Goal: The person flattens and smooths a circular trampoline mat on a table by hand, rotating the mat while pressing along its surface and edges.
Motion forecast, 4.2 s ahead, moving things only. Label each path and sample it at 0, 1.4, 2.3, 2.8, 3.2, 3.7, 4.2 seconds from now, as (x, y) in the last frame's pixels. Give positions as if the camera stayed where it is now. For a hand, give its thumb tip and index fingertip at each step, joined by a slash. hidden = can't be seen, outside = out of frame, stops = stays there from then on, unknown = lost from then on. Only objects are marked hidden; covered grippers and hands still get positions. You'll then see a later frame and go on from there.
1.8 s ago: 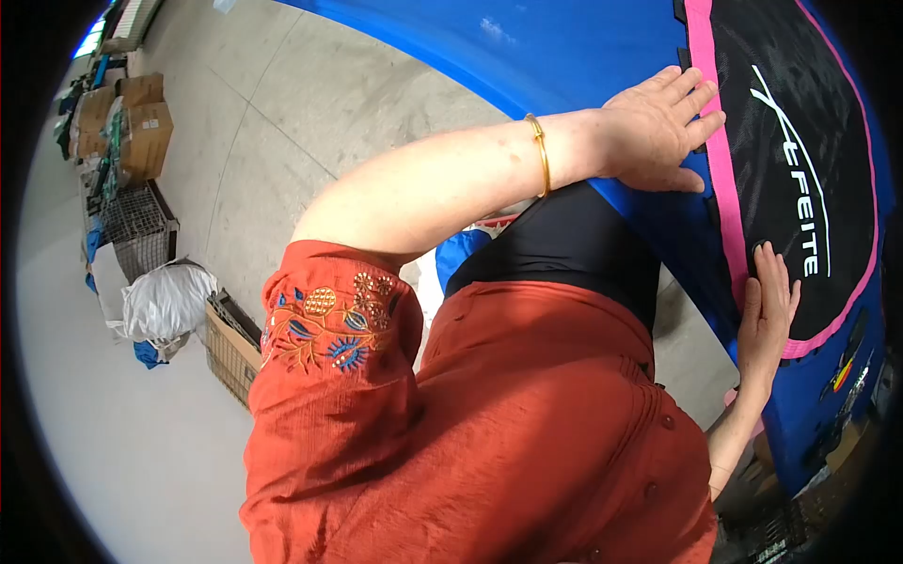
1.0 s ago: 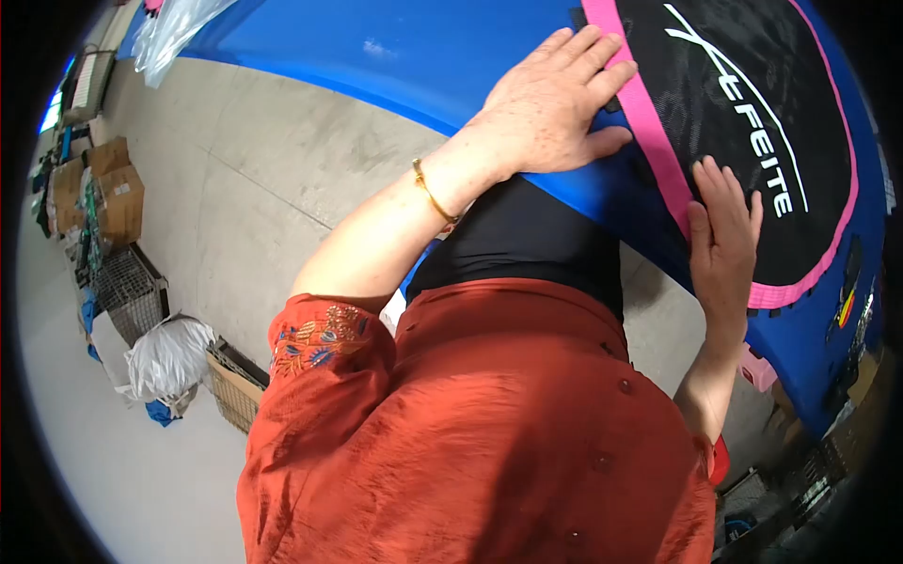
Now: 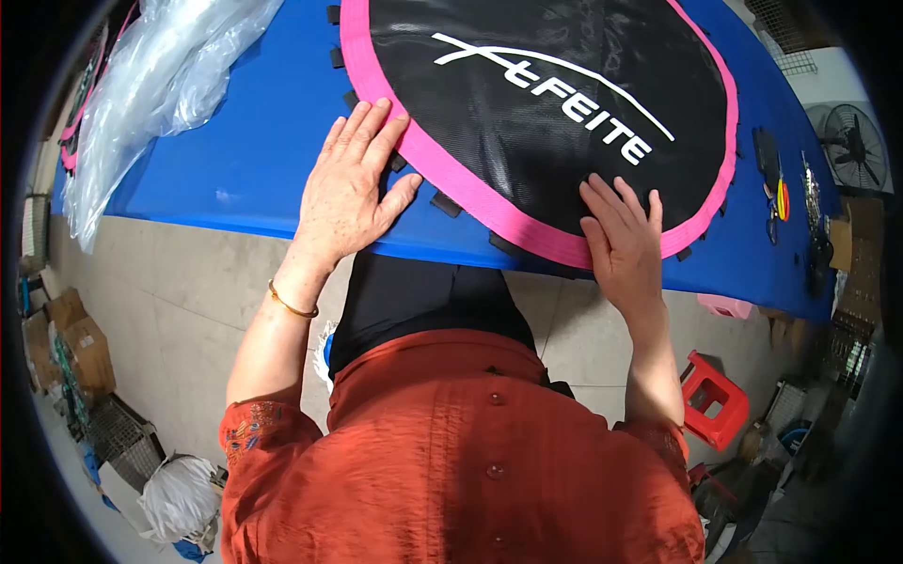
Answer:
left hand: (414, 175)/(402, 112) (432, 199)/(441, 169) (435, 159)/(404, 116) (430, 158)/(406, 115) (429, 159)/(406, 115) stops
right hand: (587, 221)/(585, 191) (630, 231)/(636, 203) (638, 175)/(650, 153) (683, 189)/(690, 176) (682, 153)/(689, 139) (654, 103)/(658, 91) (582, 69)/(586, 51)

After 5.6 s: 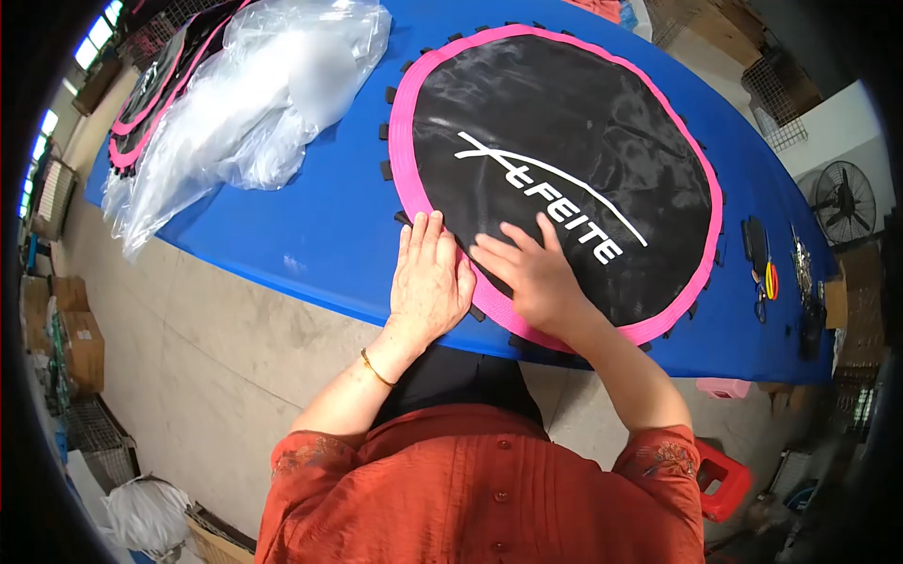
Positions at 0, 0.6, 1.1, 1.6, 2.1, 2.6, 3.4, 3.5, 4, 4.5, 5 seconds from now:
left hand: (462, 261)/(448, 232) (463, 261)/(448, 232) (468, 265)/(447, 234) (480, 275)/(446, 230) (483, 279)/(448, 230) (479, 278)/(447, 229) (474, 274)/(446, 230) stops
right hand: (510, 272)/(478, 250) (521, 296)/(491, 265) (511, 275)/(481, 242) (583, 322)/(554, 286) (541, 304)/(514, 272) (511, 276)/(481, 239) (517, 298)/(488, 261) (515, 300)/(487, 260) (578, 341)/(551, 308) (589, 329)/(561, 295) (520, 288)/(493, 254)

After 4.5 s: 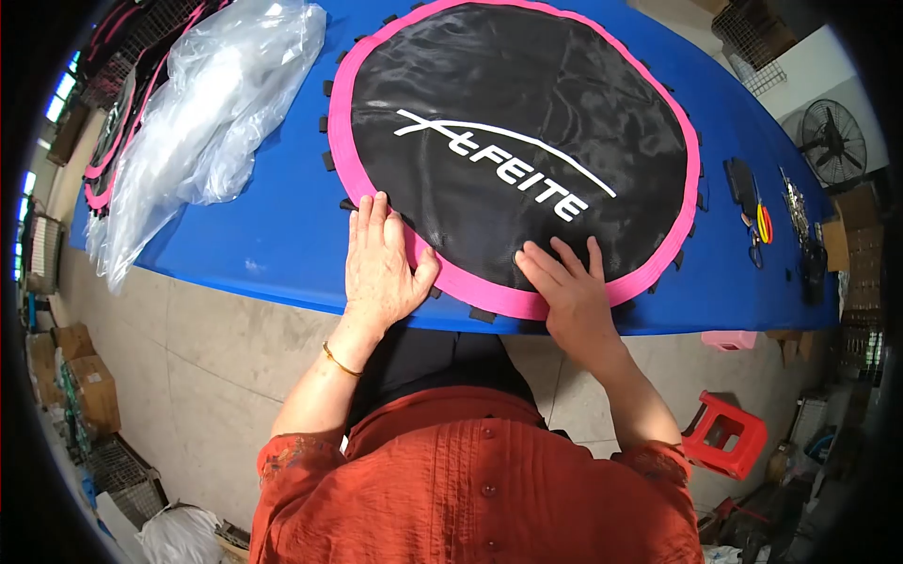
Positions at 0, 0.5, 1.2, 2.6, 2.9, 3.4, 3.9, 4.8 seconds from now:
right hand: (559, 292)/(521, 259) (478, 258)/(442, 226) (567, 167)/(548, 127) (601, 171)/(591, 134) (649, 179)/(643, 152) (652, 256)/(653, 220) (624, 264)/(619, 227) (606, 280)/(606, 249)

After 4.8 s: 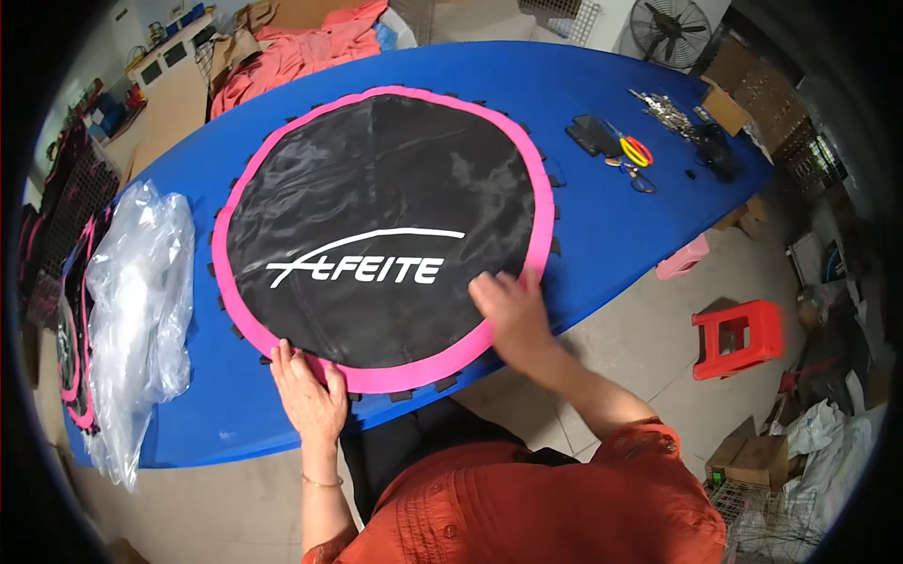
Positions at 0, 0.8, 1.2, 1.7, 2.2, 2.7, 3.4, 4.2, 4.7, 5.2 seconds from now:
left hand: (326, 367)/(297, 350) (326, 365)/(296, 348) (327, 366)/(294, 350) (327, 370)/(301, 358) (324, 370)/(301, 357) (323, 374)/(304, 362) (313, 371)/(287, 354) (312, 371)/(289, 356) (403, 396)/(392, 377) (375, 407)/(375, 394)
right hand: (491, 309)/(476, 284) (439, 348)/(407, 332) (344, 353)/(311, 340) (271, 306)/(243, 301) (359, 347)/(318, 343) (352, 341)/(311, 331) (318, 297)/(281, 286) (497, 318)/(452, 299) (467, 318)/(422, 306) (490, 315)/(450, 295)

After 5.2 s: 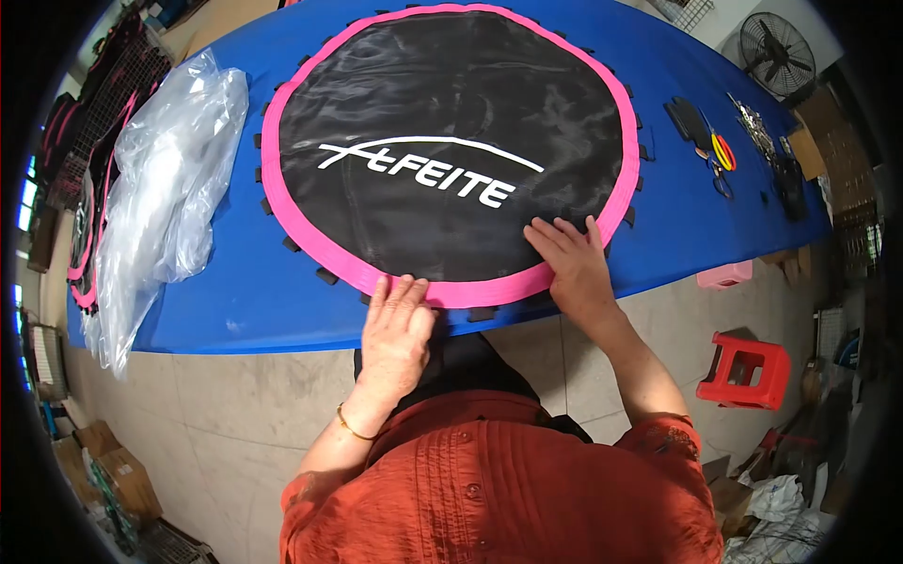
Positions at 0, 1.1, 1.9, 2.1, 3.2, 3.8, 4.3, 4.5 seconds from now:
round black trampoline mat with pink border: (451, 131) (451, 132) (457, 128) (455, 128) (435, 135) stops
left hand: (419, 328)/(425, 313) (382, 288)/(346, 253) (390, 256)/(371, 222) (485, 306)/(479, 268) (407, 270)/(396, 243) stops
right hand: (564, 260)/(531, 227) (590, 194)/(568, 154) (579, 227)/(569, 196) (603, 202)/(596, 174) (602, 179)/(592, 150) (592, 169)/(574, 134) (578, 165)/(560, 129) (554, 142)/(538, 110)

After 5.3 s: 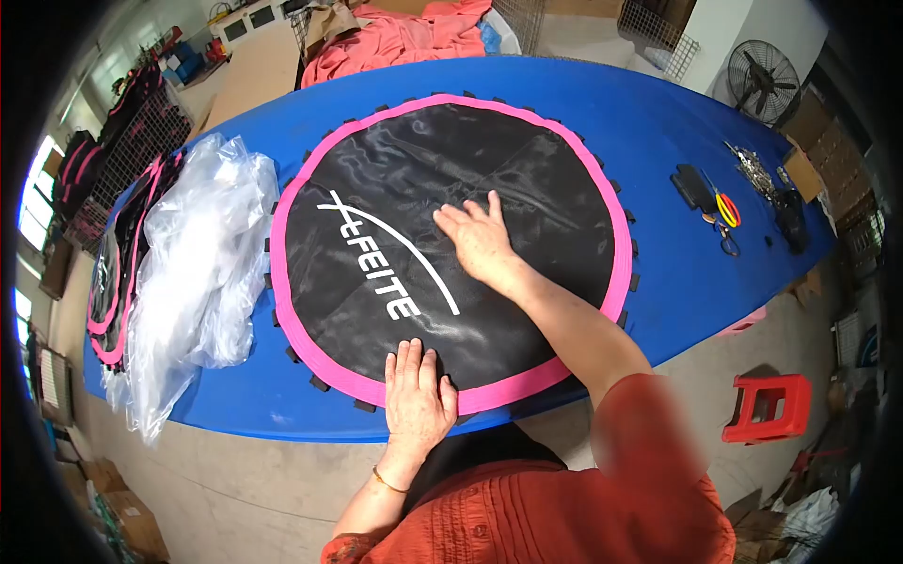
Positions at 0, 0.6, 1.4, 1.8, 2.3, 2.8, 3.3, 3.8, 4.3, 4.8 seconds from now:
right hand: (462, 237)/(440, 213) (446, 231)/(422, 210) (452, 242)/(429, 218) (484, 216)/(467, 191) (488, 226)/(469, 199) (468, 269)/(436, 244) (461, 279)/(428, 255) (518, 282)/(481, 257) (529, 282)/(495, 258) (570, 272)/(548, 237)

